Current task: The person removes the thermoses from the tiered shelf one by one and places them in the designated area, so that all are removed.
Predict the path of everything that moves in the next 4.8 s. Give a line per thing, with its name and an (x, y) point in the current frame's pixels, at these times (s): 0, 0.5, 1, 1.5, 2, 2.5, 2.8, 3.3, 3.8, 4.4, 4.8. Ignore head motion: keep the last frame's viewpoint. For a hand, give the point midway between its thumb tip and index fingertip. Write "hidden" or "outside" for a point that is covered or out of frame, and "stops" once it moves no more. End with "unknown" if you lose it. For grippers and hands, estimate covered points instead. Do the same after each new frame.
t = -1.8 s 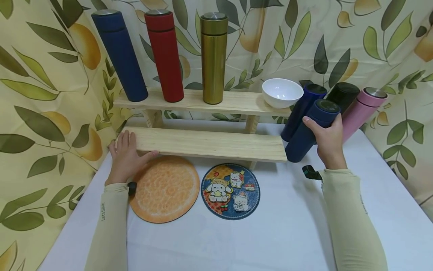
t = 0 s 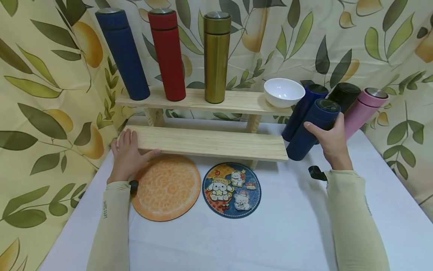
gold thermos: (216, 58) (216, 58) (216, 58) (216, 58) (216, 58) (216, 58) (216, 58) (215, 58) (216, 62) (227, 74) (235, 92)
right hand: (325, 112) (345, 98) (360, 79) (336, 58) (280, 37) (241, 37) (227, 39) (218, 49) (219, 55) (228, 63) (238, 81)

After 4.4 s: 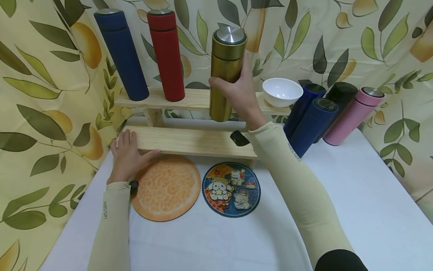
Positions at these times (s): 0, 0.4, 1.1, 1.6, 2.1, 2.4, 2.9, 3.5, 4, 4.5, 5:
gold thermos: (225, 75) (235, 92) (263, 115) (298, 119) (331, 122) (341, 121) (365, 122) (363, 127) (351, 131) (343, 134) (342, 135)
right hand: (227, 63) (236, 81) (265, 103) (298, 107) (333, 106) (344, 106) (368, 106) (371, 113) (360, 118) (351, 122) (334, 142)

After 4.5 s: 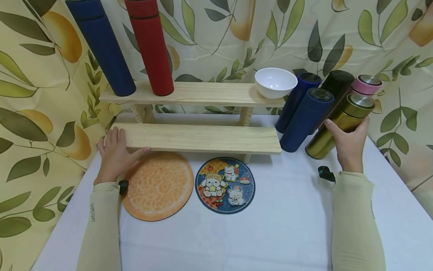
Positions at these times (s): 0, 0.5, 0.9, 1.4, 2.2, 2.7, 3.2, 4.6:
right hand: (348, 113) (330, 134) (329, 137) (330, 134) (364, 108) (379, 91) (307, 94) (174, 40)

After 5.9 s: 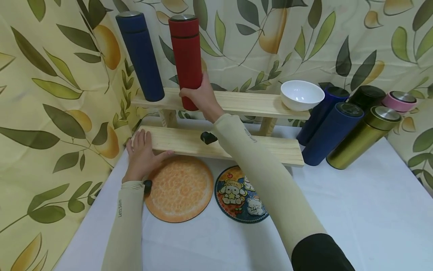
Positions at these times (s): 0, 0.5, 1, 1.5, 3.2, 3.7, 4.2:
red thermos: (187, 62) (209, 67) (233, 79) (255, 96) (411, 91) (431, 107) outside
right hand: (194, 82) (210, 88) (230, 99) (249, 116) (380, 112) unknown

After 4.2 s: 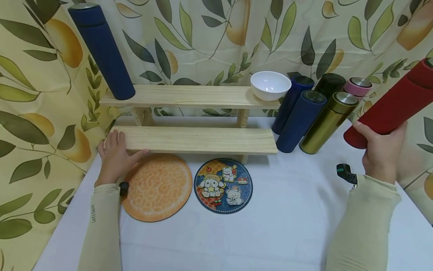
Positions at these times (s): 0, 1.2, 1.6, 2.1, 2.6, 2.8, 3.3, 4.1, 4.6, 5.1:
red thermos: (396, 104) (360, 129) (360, 130) (358, 127) (357, 126) (357, 125) (348, 128) stops
right hand: (382, 113) (350, 134) (354, 137) (350, 139) (350, 140) (349, 140) (368, 122) (397, 92) (314, 84) (221, 71)

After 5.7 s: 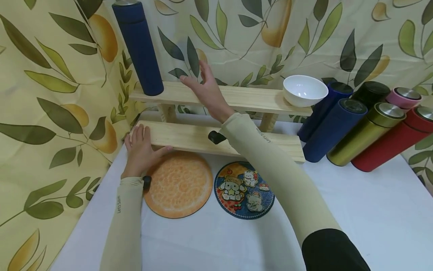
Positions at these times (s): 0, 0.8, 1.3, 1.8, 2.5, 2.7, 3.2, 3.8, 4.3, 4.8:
blue thermos with silver lid top: (139, 48) (139, 48) (139, 48) (138, 48) (140, 64) (149, 64) (193, 87) (252, 102) (287, 111) (313, 119)
right hand: (199, 67) (170, 61) (157, 64) (154, 69) (156, 85) (162, 87) (198, 106) (247, 121) (279, 127) (301, 133)

